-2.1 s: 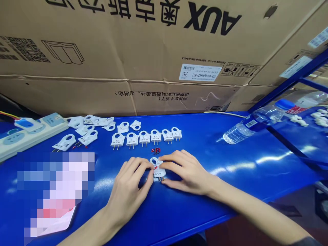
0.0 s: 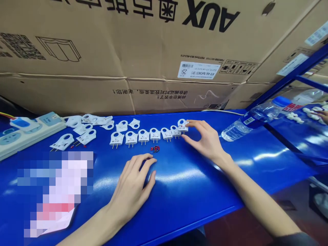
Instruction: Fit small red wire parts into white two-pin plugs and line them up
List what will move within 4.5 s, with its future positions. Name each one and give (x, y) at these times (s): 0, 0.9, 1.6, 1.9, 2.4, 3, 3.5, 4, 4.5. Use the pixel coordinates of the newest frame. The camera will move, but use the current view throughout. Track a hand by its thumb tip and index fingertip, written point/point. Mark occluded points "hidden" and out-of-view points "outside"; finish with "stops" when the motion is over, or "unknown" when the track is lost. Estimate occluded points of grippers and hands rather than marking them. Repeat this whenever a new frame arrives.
white two-pin plug: (175, 131) (175, 131) (165, 157) (162, 163) (163, 164) (163, 167) stops
small red wire part: hidden hidden hidden (154, 165) (155, 169) (158, 166) (158, 166) (157, 172) (157, 167)
left hand: (152, 170)/(156, 161) (152, 170)/(158, 165) (150, 166)/(154, 163) (150, 166)/(152, 166) (151, 166)/(154, 168) (158, 174)/(161, 172) (154, 172)/(162, 172) (154, 171)/(158, 172) (153, 171)/(159, 173)
right hand: (184, 135)/(183, 126) (181, 140)/(178, 129) (170, 169)/(166, 161) (167, 176)/(162, 166) (165, 175)/(162, 161) (164, 178)/(162, 163) stops

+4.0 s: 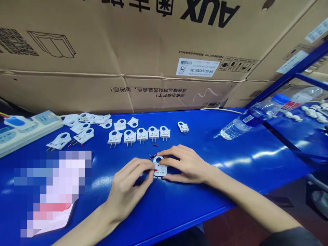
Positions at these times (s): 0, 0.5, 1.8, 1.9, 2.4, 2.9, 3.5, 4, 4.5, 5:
white two-pin plug: (160, 167) (160, 168) (161, 167) (160, 167) (159, 169) (165, 152) (176, 130) stops
white two-pin plug: (165, 132) (165, 132) (165, 132) (165, 132) (165, 132) (165, 132) (165, 132) (165, 132) (163, 134) (162, 159)
small red wire part: (155, 170) (156, 166) (157, 167) (157, 167) (156, 170) (162, 151) hidden hidden hidden hidden
left hand: (152, 170)/(156, 171) (151, 170)/(157, 171) (152, 168)/(153, 170) (153, 169)/(153, 170) (154, 170)/(153, 170) (152, 166)/(150, 162) (150, 167)/(154, 164) (147, 165)/(151, 163) (147, 165)/(150, 165) (149, 162)/(155, 160)
right hand: (162, 178)/(159, 164) (163, 177)/(158, 163) (163, 176)/(159, 162) (163, 177)/(159, 164) (162, 179)/(158, 168) (170, 160)/(167, 156) (181, 135)/(178, 132) (178, 138)/(175, 136) (169, 149)/(164, 140) (170, 169)/(163, 164)

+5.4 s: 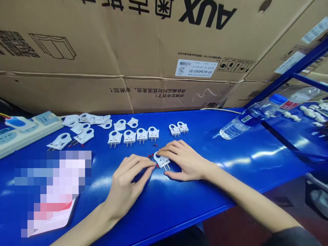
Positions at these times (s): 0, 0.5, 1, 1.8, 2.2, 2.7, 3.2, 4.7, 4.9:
white two-pin plug: (162, 161) (160, 170) (161, 168) (162, 166) (162, 163) (166, 144) (164, 133) stops
white two-pin plug: (153, 133) (153, 133) (153, 133) (153, 133) (153, 133) (153, 133) (153, 133) (153, 145) (152, 153)
left hand: (152, 166)/(156, 166) (152, 169)/(156, 169) (151, 169)/(158, 170) (147, 175)/(158, 172) (150, 169)/(159, 170) (148, 164)/(151, 157) (146, 163)/(149, 157) (147, 162)/(148, 161) (147, 162)/(149, 158)
right hand: (164, 174)/(157, 155) (161, 189)/(158, 165) (161, 188)/(158, 163) (162, 186)/(160, 162) (161, 181)/(162, 161) (165, 158)/(168, 146) (165, 141)/(167, 134) (159, 156)/(154, 150) (159, 163)/(154, 157)

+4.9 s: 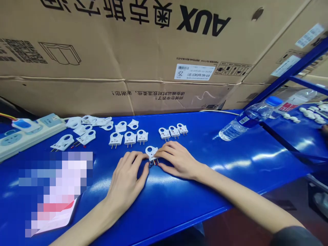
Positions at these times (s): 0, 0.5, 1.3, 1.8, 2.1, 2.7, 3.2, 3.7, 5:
white two-pin plug: (152, 153) (160, 148) (157, 158) (155, 162) (155, 162) (155, 163) (156, 161) (157, 157) (155, 142)
small red wire part: hidden (154, 165) (154, 163) (152, 163) (152, 162) (154, 162) (153, 160) (153, 158) hidden
left hand: (147, 162)/(149, 158) (152, 167)/(155, 162) (150, 163)/(154, 163) (150, 162)/(151, 162) (150, 161)/(151, 162) (149, 164)/(154, 165) (148, 163)/(152, 163) (146, 163)/(151, 162) (148, 164)/(150, 161)
right hand: (158, 163)/(154, 158) (165, 158)/(160, 151) (160, 171)/(154, 159) (158, 172)/(155, 165) (159, 171)/(157, 166) (159, 173)/(159, 170) (160, 171)/(159, 167) (162, 167)/(159, 164) (162, 151)/(155, 146)

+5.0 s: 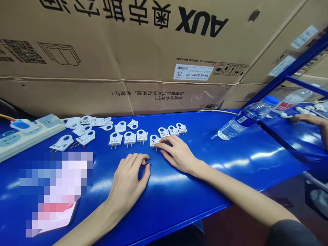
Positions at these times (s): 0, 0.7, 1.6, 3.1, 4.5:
white two-pin plug: (155, 141) (153, 137) (153, 134) stops
white two-pin plug: (142, 136) (142, 136) (142, 136) (152, 153) (151, 155)
left hand: (148, 163)/(150, 160) (148, 164)/(150, 163) (147, 168)/(150, 168) (141, 161)/(142, 161) (144, 159)/(146, 160)
right hand: (162, 150)/(154, 146) (163, 149)/(153, 141) (152, 146)/(146, 136) (158, 160)/(150, 156) (157, 162)/(151, 152)

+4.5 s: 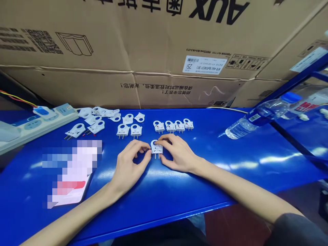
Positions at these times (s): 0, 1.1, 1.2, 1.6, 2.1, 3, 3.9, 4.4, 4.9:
white two-pin plug: (156, 147) (154, 147) (154, 147) (154, 132) (146, 128) stops
white two-pin plug: (136, 130) (136, 130) (136, 130) (136, 130) (136, 130) (152, 135) (155, 149) (153, 149) (151, 137)
left hand: (150, 150)/(151, 152) (150, 148)/(152, 148) (150, 147)/(152, 148) (148, 153)/(149, 152) (147, 157)/(149, 156) (146, 154)/(147, 156) (147, 150)/(150, 150) (147, 150)/(149, 151) (145, 156)/(147, 156)
right hand: (161, 155)/(156, 145) (160, 153)/(157, 151) (160, 153)/(157, 150) (159, 139)/(159, 136) (152, 132)/(152, 129) (158, 142)/(155, 140) (160, 155)/(157, 152) (159, 155)/(156, 151) (155, 143)/(153, 140)

